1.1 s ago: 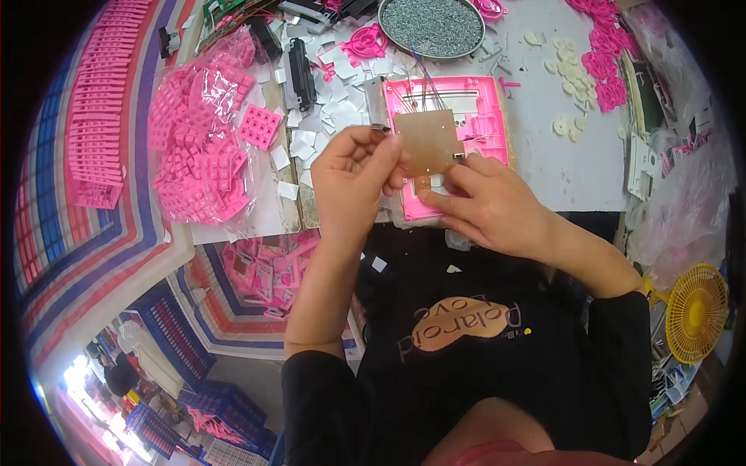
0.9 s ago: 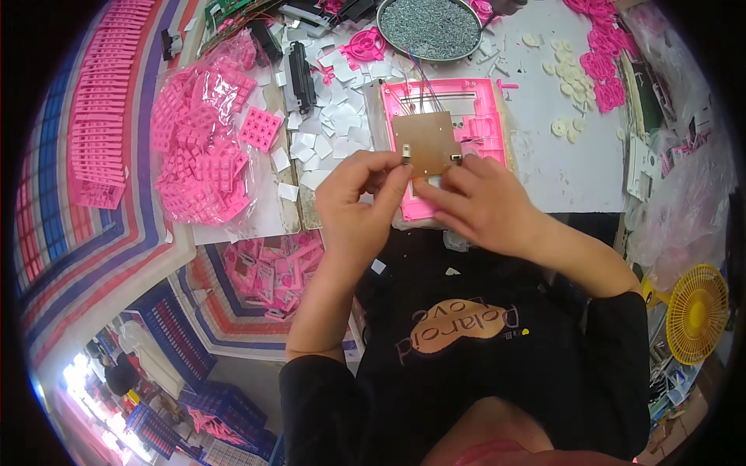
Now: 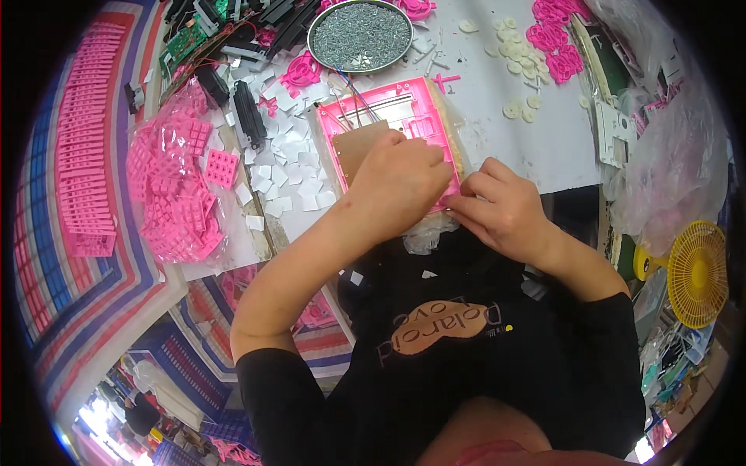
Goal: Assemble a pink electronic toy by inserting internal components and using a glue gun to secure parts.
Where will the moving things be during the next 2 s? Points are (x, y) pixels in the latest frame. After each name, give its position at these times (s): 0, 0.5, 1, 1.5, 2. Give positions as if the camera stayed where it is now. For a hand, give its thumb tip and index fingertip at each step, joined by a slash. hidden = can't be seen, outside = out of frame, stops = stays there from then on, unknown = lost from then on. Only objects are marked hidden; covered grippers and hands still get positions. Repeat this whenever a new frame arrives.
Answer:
left hand: (438, 181)/(441, 172) (425, 224)/(437, 206) (422, 235)/(449, 207) (404, 199)/(408, 171) (358, 107)/(347, 98)
right hand: (461, 213)/(456, 199) (460, 209)/(455, 200) (481, 221)/(453, 193) (381, 118)/(395, 110) (379, 106)/(388, 99)

